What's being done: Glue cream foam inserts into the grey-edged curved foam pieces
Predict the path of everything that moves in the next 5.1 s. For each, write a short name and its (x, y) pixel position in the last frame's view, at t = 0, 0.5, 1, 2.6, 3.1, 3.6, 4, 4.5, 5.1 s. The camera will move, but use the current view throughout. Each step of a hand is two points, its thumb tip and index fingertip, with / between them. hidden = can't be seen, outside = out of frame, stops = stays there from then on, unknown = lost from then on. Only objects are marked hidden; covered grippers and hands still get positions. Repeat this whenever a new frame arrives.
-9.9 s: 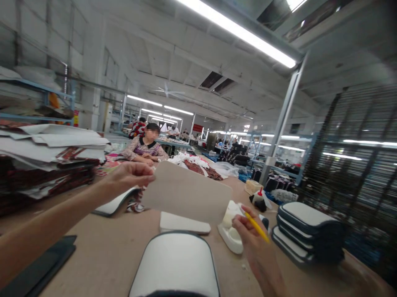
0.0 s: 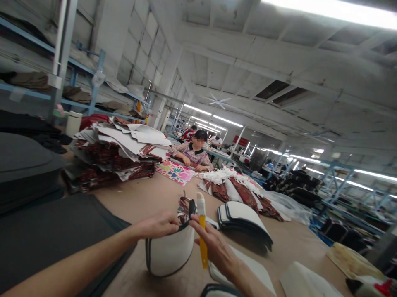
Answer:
yellow-handled glue brush: (203, 233) (204, 236) (305, 237) outside outside outside (235, 225) (283, 251) (289, 273)
grey-edged curved foam piece: (171, 247) (170, 241) (212, 248) (169, 217) stops
left hand: (179, 233)/(169, 235) (175, 209)/(176, 212) (217, 204)/(212, 193) unknown
right hand: (201, 243)/(188, 225) (198, 242)/(190, 239) (274, 228)/(268, 208) outside outside (340, 295)/(333, 295) (229, 223)/(228, 227) (274, 250)/(275, 256) (277, 268)/(280, 275)

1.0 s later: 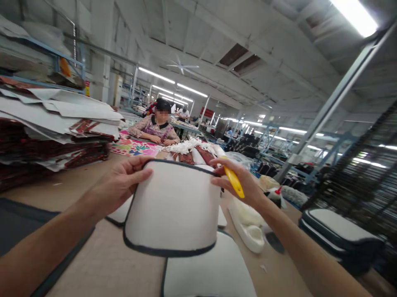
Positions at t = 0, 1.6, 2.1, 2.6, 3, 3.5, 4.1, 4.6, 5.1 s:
yellow-handled glue brush: (232, 178) (285, 236) (285, 252) (267, 208) (195, 184) (228, 191) (229, 204) (210, 211) (263, 230)
grey-edged curved foam piece: (174, 208) (129, 196) stops
right hand: (211, 179)/(210, 164) (273, 228)/(271, 236) (276, 246)/(269, 242) (254, 205)/(251, 206) (190, 185)/(189, 188) (222, 193)/(223, 196) (223, 204)/(224, 207) (200, 212)/(201, 217) (250, 227)/(253, 231)

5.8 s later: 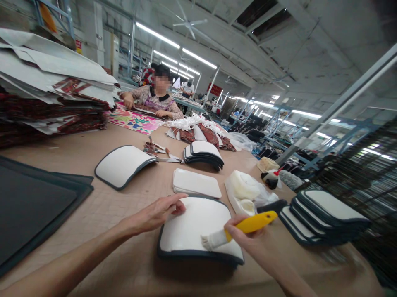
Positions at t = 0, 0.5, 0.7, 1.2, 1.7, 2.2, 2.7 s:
yellow-handled glue brush: (241, 229) (286, 211) (257, 189) (235, 180) (232, 172) (296, 206) (270, 207)
flat cream foam insert: (197, 183) (197, 183) (197, 183) (197, 182) (206, 157) (236, 211) (227, 222)
left hand: (177, 208)/(189, 200) (179, 188)/(187, 180) (173, 189)/(184, 177) (175, 181)/(175, 185) (191, 132)/(189, 136) (182, 181)/(184, 168) (167, 224)/(174, 210)
right hand: (227, 227)/(227, 231) (268, 198)/(259, 192) (245, 180)/(237, 176) (226, 176)/(220, 175) (221, 171)/(221, 161) (262, 202)/(262, 183) (240, 208)/(252, 191)

